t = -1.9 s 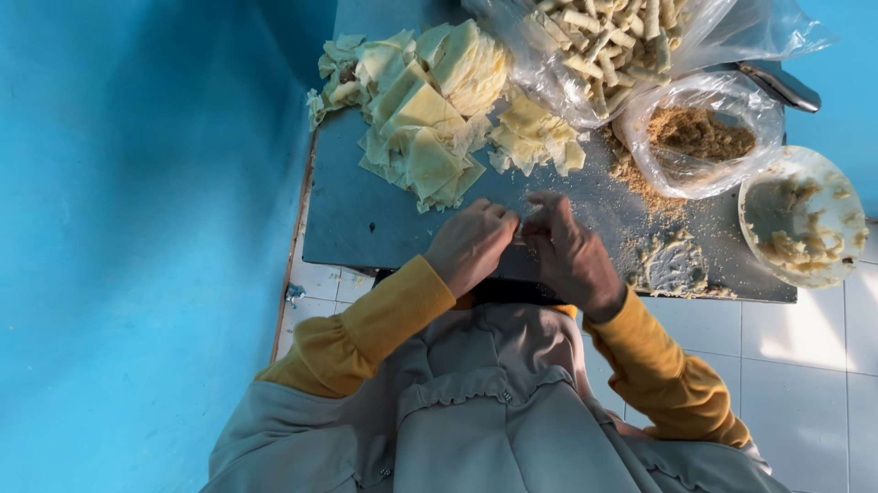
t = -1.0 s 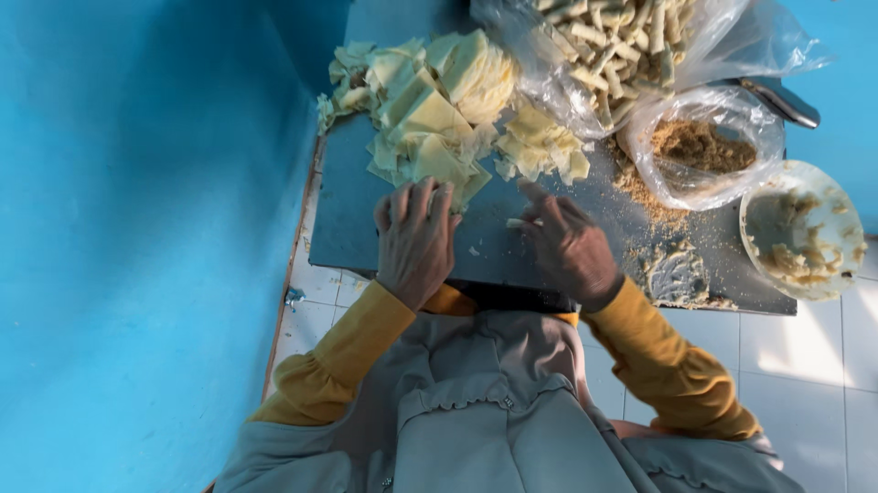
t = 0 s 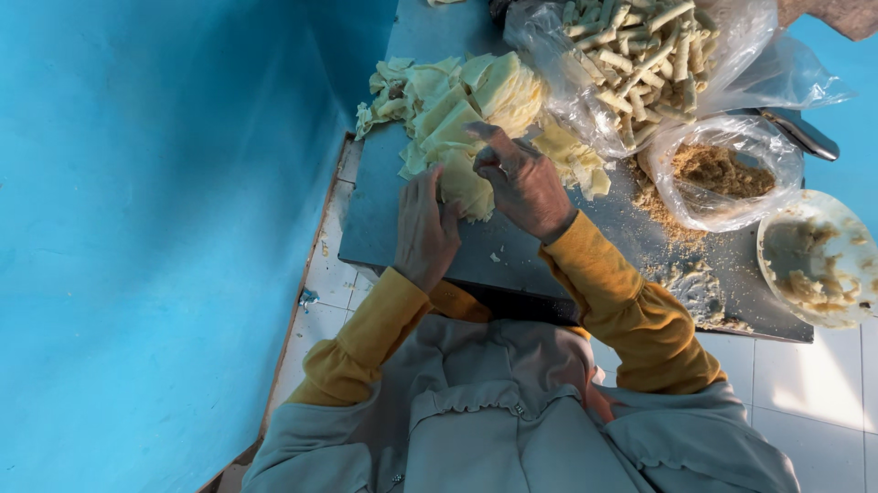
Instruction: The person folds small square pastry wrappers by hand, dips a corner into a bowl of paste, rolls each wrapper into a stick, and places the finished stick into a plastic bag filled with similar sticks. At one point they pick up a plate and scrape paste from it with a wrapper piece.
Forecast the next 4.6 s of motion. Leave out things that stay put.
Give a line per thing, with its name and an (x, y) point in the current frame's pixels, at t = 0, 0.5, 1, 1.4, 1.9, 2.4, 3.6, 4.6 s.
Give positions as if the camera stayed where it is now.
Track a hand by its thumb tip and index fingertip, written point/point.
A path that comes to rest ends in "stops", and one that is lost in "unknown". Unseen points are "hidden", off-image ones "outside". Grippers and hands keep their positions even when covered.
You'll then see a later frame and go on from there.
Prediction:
small square pastry wrapper: (466, 188) (466, 197) (527, 252) (541, 267) stops
left hand: (456, 205)/(442, 169) (467, 183)/(460, 159) (515, 269)/(520, 240) (518, 297)/(524, 283) (518, 301)/(527, 278) (519, 303)/(530, 283) (520, 302)/(529, 283) (516, 280)/(504, 265)
right hand: (483, 168)/(475, 126) (474, 200)/(491, 146) (560, 250)/(545, 225) (725, 311)/(698, 270) (709, 315)/(680, 278) (578, 292)/(563, 253) (567, 286)/(535, 256) (642, 211)/(656, 192)

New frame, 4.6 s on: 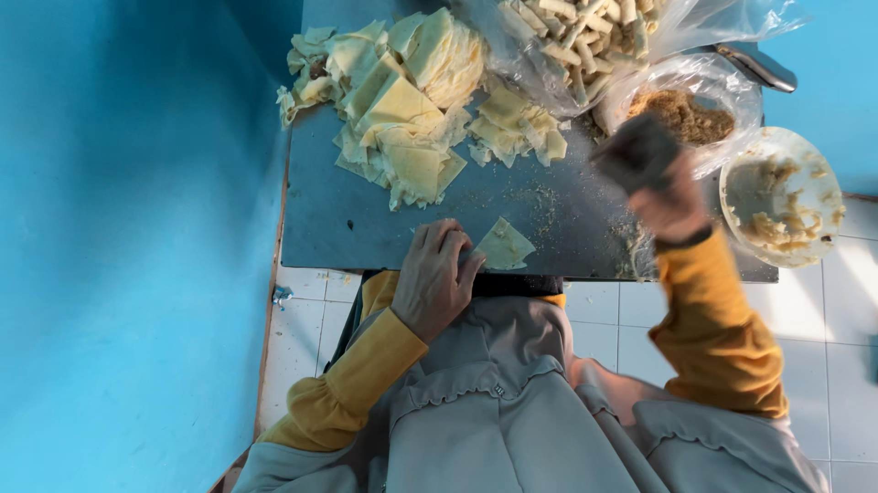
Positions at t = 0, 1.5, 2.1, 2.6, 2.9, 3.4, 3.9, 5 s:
small square pastry wrapper: (502, 245) (506, 243) (503, 237) (500, 236) (506, 235) (503, 235) (504, 234) (494, 217)
left hand: (481, 259)/(467, 246) (493, 276)/(501, 256) (491, 268)/(497, 249) (486, 241)/(489, 235) (490, 262)/(493, 250) (481, 231)/(485, 227) (482, 244)/(487, 236) (433, 194)/(417, 150)
right hand: (601, 172)/(614, 150) (525, 266)/(520, 246) (518, 247)/(522, 209) (503, 251)/(507, 198) (517, 255)/(519, 226) (527, 229)/(512, 190) (515, 233)/(521, 196) (504, 227)/(500, 177)

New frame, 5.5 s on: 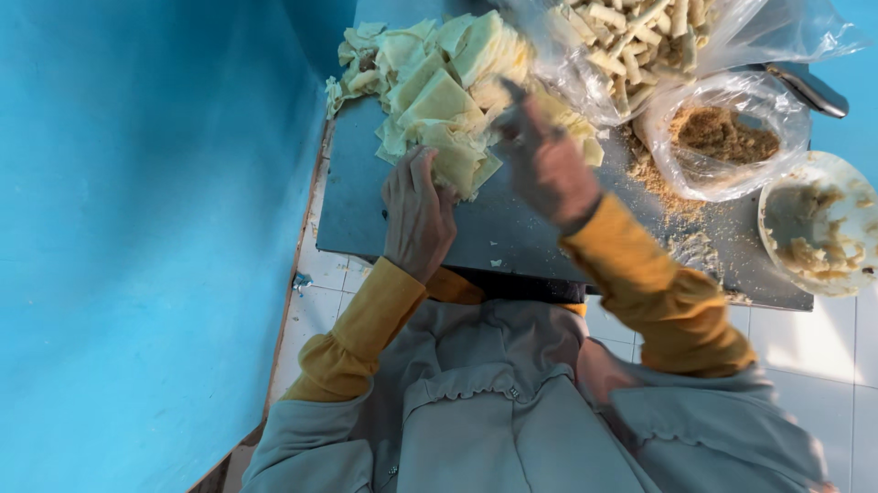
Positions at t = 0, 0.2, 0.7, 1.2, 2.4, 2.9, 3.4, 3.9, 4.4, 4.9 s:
small square pastry wrapper: (454, 163) (453, 170) (468, 156) (534, 213) (539, 234) (537, 234) (538, 234) hidden hidden hidden
white plate with paste: (822, 223) (822, 223) (822, 223) (822, 223) (822, 223) (822, 223) (821, 217) (723, 218) (530, 184) (548, 187)
left hand: (449, 189)/(434, 149) (448, 188)/(431, 145) (463, 176)/(442, 135) (514, 206)/(510, 196) (514, 272)/(520, 247) (508, 267)/(519, 245) (510, 267)/(520, 248) (541, 254)/(557, 217) (469, 226)/(470, 195) (497, 231)/(516, 235)
right hand: (504, 140)/(516, 78) (472, 152)/(469, 92) (506, 151)/(484, 98) (550, 214)/(561, 143) (703, 263)/(694, 221) (659, 326)/(672, 276) (696, 315)/(728, 269) (829, 278)/outside (660, 240)/(637, 205) (598, 246)/(552, 214)

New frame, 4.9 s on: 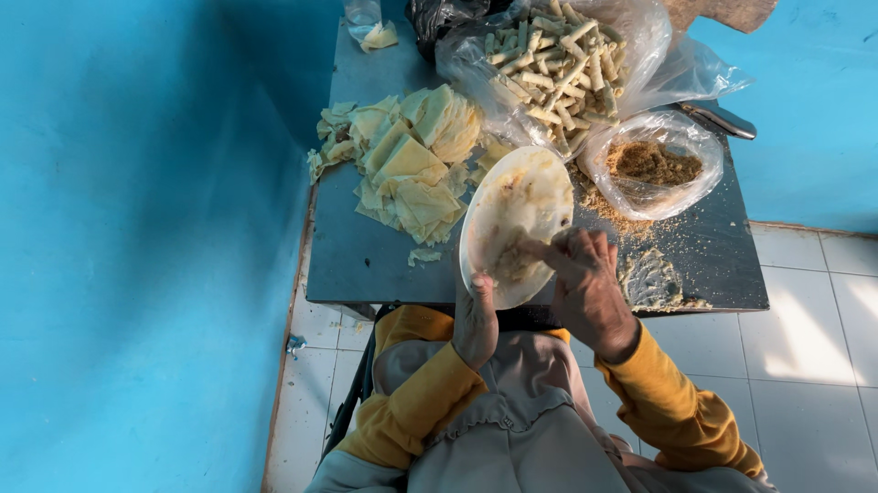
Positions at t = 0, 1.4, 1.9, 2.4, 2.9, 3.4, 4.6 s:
left hand: (477, 272)/(497, 275) (481, 285)/(498, 275) (493, 290)/(491, 260) (492, 297)/(504, 279) (487, 297)/(477, 251) (473, 285)/(509, 264) (468, 271)/(495, 266)
right hand: (569, 275)/(522, 251) (543, 301)/(527, 247) (593, 261)/(563, 243) (569, 298)/(533, 253) (563, 309)/(523, 273) (563, 308)/(531, 295) (640, 313)/(583, 293)

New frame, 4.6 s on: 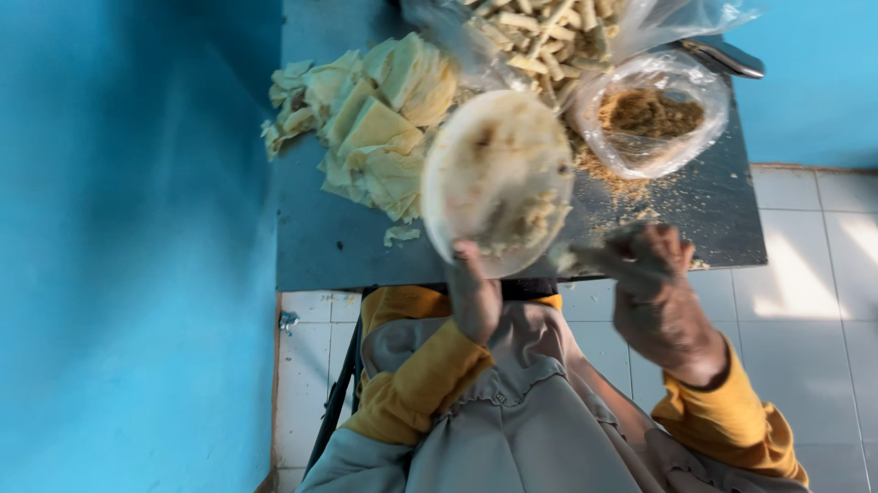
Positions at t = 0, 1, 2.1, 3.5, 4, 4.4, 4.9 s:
small square pastry wrapper: hidden (514, 244) hidden (500, 247) stops
white plate with paste: (498, 183) (434, 182) (530, 212) (733, 208) stops
left hand: (453, 242)/(482, 232) (395, 247)/(412, 205) (479, 252)/(498, 224) (493, 288)/(494, 262) (486, 291)/(488, 262) stops
right hand: (634, 276)/(574, 260) (701, 298)/(651, 275) (679, 303)/(709, 256) (564, 254)/(529, 237) (528, 245)/(500, 213) (546, 244)/(502, 228) (525, 228)/(504, 225)

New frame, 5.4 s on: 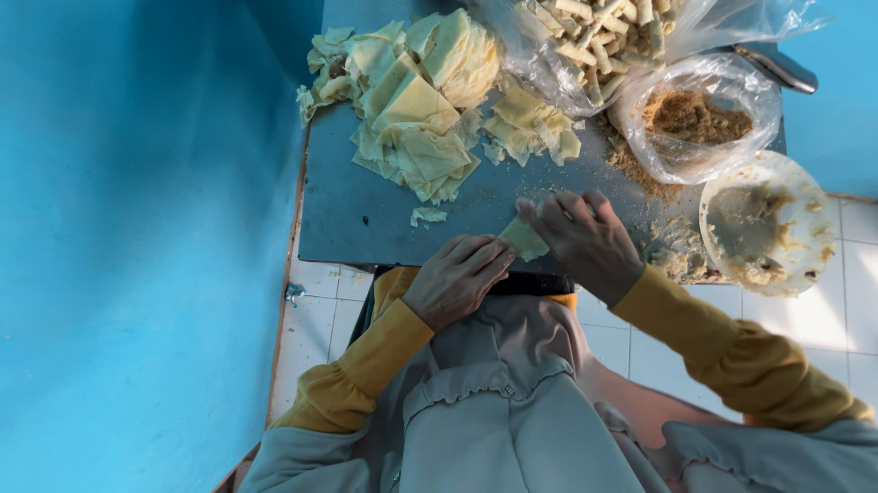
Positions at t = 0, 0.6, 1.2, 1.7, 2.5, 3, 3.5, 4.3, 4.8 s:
small square pastry wrapper: (524, 238) (521, 234) (520, 235) (510, 239) (525, 238) (523, 235) (523, 238) (519, 231) (523, 219)
left hand: (503, 278)/(512, 251) (498, 273)/(507, 249) (485, 241)/(481, 231) (497, 250)/(485, 239) (507, 251)/(509, 238) (505, 264)/(520, 243) (508, 247)/(511, 236) (509, 230)/(503, 226) (504, 242)/(509, 232)
right hand: (552, 235)/(523, 202) (681, 146)/(661, 133) (660, 89)/(690, 41) (516, 240)/(525, 220) (552, 237)/(551, 200) (549, 241)/(567, 207) (534, 256)/(528, 206) (533, 231)/(532, 163) (534, 231)/(543, 185)

